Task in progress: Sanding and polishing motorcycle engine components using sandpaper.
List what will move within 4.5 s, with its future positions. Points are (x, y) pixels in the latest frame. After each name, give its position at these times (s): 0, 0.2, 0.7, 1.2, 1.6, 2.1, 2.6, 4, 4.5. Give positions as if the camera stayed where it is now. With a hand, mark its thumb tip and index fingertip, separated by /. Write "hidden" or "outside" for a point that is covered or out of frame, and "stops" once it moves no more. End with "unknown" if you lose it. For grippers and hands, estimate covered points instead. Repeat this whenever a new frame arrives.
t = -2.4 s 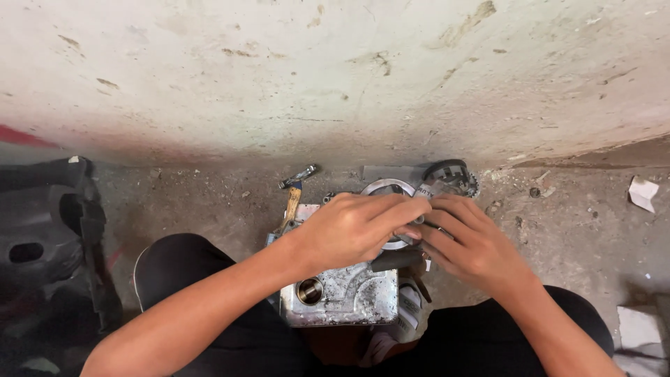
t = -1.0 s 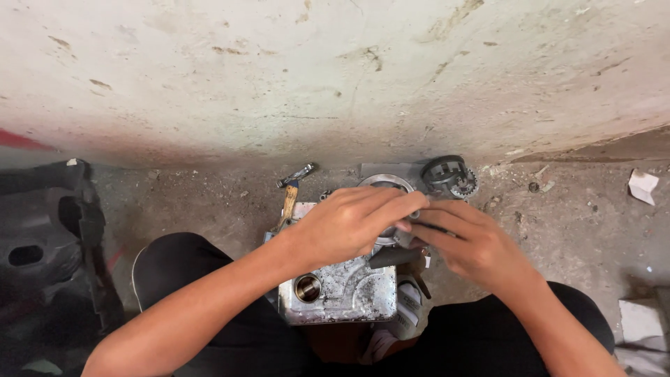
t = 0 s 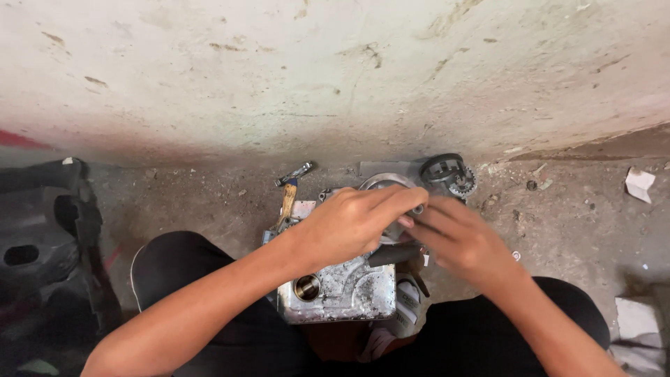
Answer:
dark grey sandpaper piece: (416, 220) (413, 219) (390, 241) (388, 242) (405, 232) (387, 247) (390, 236) (419, 232) (394, 242)
left hand: (381, 218)/(419, 194) (380, 218)/(417, 195) (382, 218)/(416, 195) (386, 217)/(418, 195) (389, 216)/(415, 194) (402, 224)/(416, 196) (384, 217)/(417, 192) (388, 222)/(425, 203) (391, 223)/(423, 203)
right hand: (423, 244)/(406, 217) (428, 245)/(406, 217) (427, 263)/(400, 232) (426, 263)/(399, 234) (432, 253)/(411, 228) (422, 258)/(396, 241) (427, 252)/(406, 233) (441, 247)/(417, 224) (428, 260)/(404, 235)

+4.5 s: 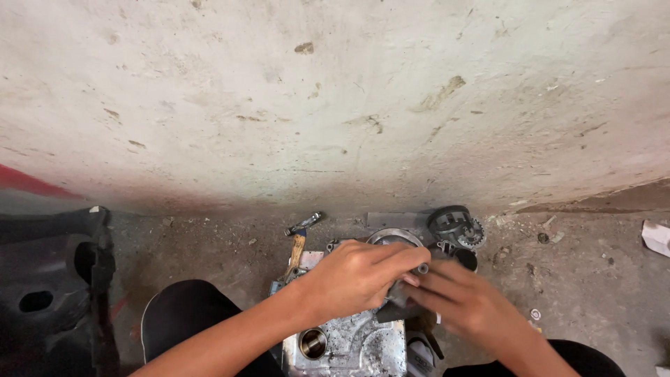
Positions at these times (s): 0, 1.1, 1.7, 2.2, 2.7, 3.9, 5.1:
dark grey sandpaper piece: (400, 292) (392, 299) (390, 300) (419, 280) (397, 288) (404, 283) (417, 279)
left hand: (395, 272)/(423, 255) (392, 272)/(425, 253) (396, 272)/(420, 254) (413, 280)/(417, 253) (396, 269)/(414, 249) (384, 271)/(414, 251) (386, 273)/(421, 257)
right hand: (433, 311)/(409, 285) (419, 316)/(401, 291) (420, 318)/(401, 294) (439, 298)/(417, 274) (432, 310)/(406, 278) (442, 313)/(410, 279) (435, 302)/(413, 279)

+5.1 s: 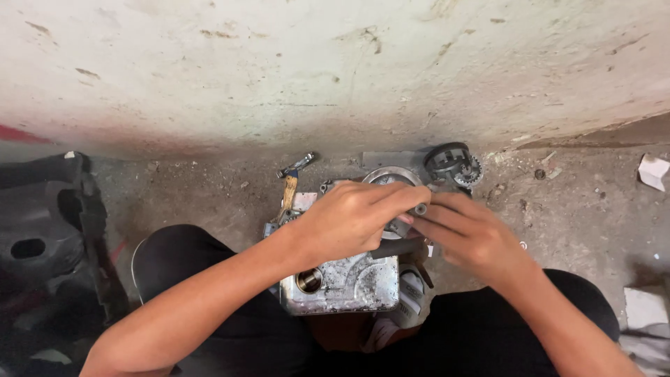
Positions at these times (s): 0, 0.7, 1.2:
dark grey sandpaper piece: (417, 218) (387, 246) (394, 238)
right hand: (434, 240)/(412, 218) (414, 262)/(390, 239) (430, 259)/(404, 229)

